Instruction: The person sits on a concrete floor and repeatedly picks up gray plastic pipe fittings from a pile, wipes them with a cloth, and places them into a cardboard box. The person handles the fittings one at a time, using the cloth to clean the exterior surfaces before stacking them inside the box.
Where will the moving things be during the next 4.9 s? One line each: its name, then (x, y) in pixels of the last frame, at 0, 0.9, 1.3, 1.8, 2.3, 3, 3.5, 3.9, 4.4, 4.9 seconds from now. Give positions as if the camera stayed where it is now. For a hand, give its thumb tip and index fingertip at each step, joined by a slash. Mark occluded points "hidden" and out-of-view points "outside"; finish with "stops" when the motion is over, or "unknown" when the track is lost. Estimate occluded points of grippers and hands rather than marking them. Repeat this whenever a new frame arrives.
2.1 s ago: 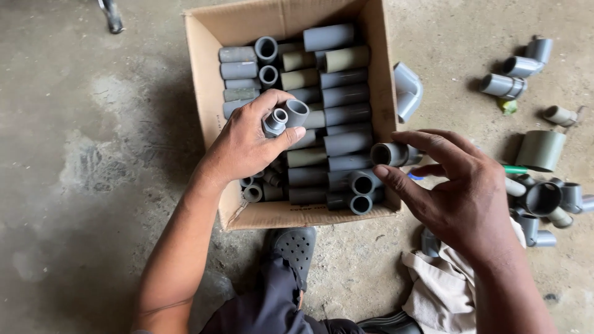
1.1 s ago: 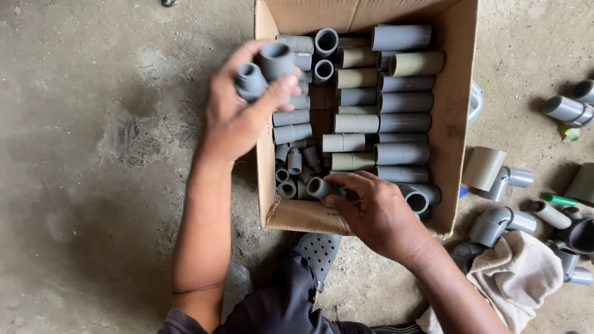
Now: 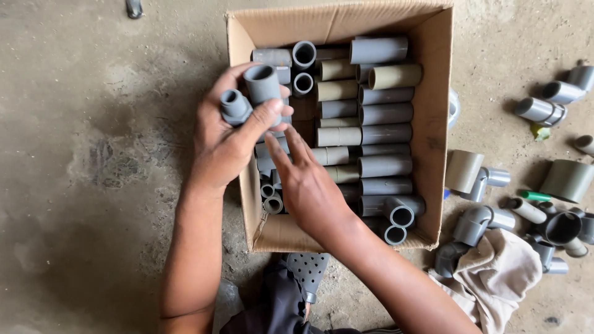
pair of gray threaded pipe adapters: (251, 95) (287, 105) (298, 152) (291, 205) (283, 198) hidden hidden hidden hidden hidden
off-white cloth: (492, 276) (492, 276) (492, 276) (492, 276) (492, 276) outside outside outside outside outside
slim beige-gray pipe coupling: (527, 211) (527, 211) (527, 211) (527, 211) (527, 211) (527, 211) (540, 221) (553, 254) hidden hidden
left hand: (277, 101)/(273, 71) (297, 109)/(305, 92) (310, 170)/(317, 136) (290, 216)/(288, 205) (292, 194)/(280, 183) (552, 227)/(568, 218) (544, 219)/(537, 213) (562, 259)/(550, 231) (571, 274)/(566, 250) (562, 252)/(546, 264)
right hand: (303, 178)/(268, 136) (437, 241)/(437, 212) (441, 253)/(444, 219) (503, 255)/(510, 214) outside outside (572, 320)/(579, 302) (524, 288)/(543, 268) (543, 292)/(540, 286) (546, 308)/(562, 296)

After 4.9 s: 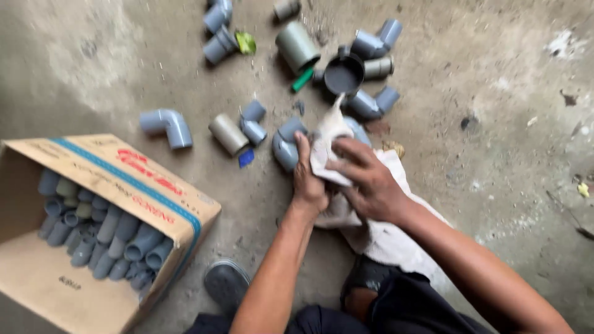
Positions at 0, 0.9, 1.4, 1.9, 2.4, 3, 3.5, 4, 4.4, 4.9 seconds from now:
off-white cloth: (376, 209) (375, 182) (354, 197) (328, 216) (296, 240) (377, 225) (386, 220) (385, 207) (384, 212) (378, 215)
slim beige-gray pipe coupling: hidden (295, 141) (35, 237) (117, 213) (117, 224) (117, 224) hidden hidden hidden hidden
blue-gray pipe elbow: (251, 122) (251, 122) (251, 122) (251, 122) (251, 122) (251, 122) (254, 120) (281, 143) (314, 169) (261, 175)
left hand: (299, 133)/(332, 137) (285, 127)/(304, 127) (52, 241)/(36, 218) (114, 219)/(116, 205) (67, 240)/(91, 249) (53, 227)/(49, 210) (259, 131)/(245, 120) (339, 178)/(324, 151) (327, 162)/(320, 155) (267, 166)/(260, 163)
right hand: (340, 179)/(332, 161) (376, 170)/(379, 175) unknown

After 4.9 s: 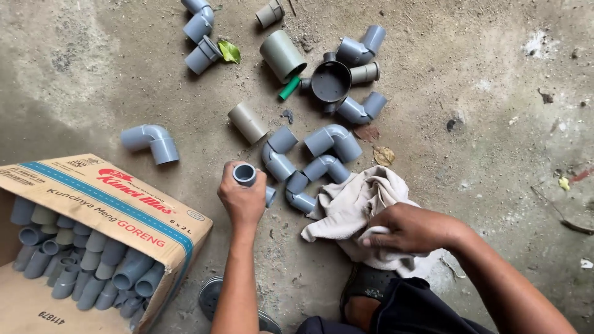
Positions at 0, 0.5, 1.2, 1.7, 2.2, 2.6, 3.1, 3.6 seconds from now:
off-white cloth: (371, 215) (371, 219) (378, 202) (381, 216) (374, 223) (376, 224) (372, 214) (372, 214)
blue-gray pipe elbow: (251, 181) (288, 95) (282, 120) (319, 178) (311, 193) (300, 197) (275, 200) (255, 191)
small olive-gray flanged pipe fitting: (364, 73) (364, 73) (359, 72) (340, 152) (311, 163) (307, 170) (280, 180) (262, 176)
large gray-green pipe coupling: (283, 56) (283, 56) (283, 56) (283, 56) (283, 56) (283, 56) (278, 51) (308, 108)
left hand: (258, 171)/(250, 168) (285, 105)/(281, 92) (291, 116)/(286, 111) (342, 167)/(325, 143) (324, 168)/(317, 162) (322, 184)/(306, 168) (291, 189)/(275, 179) (275, 185)/(249, 167)
right hand: (366, 234)/(374, 242) (367, 202)/(376, 200) (366, 69)/(377, 61) (353, 148)/(352, 145) (349, 175)/(340, 163) (331, 182)/(335, 198) (273, 67)/(298, 23) (313, 127)/(300, 93)

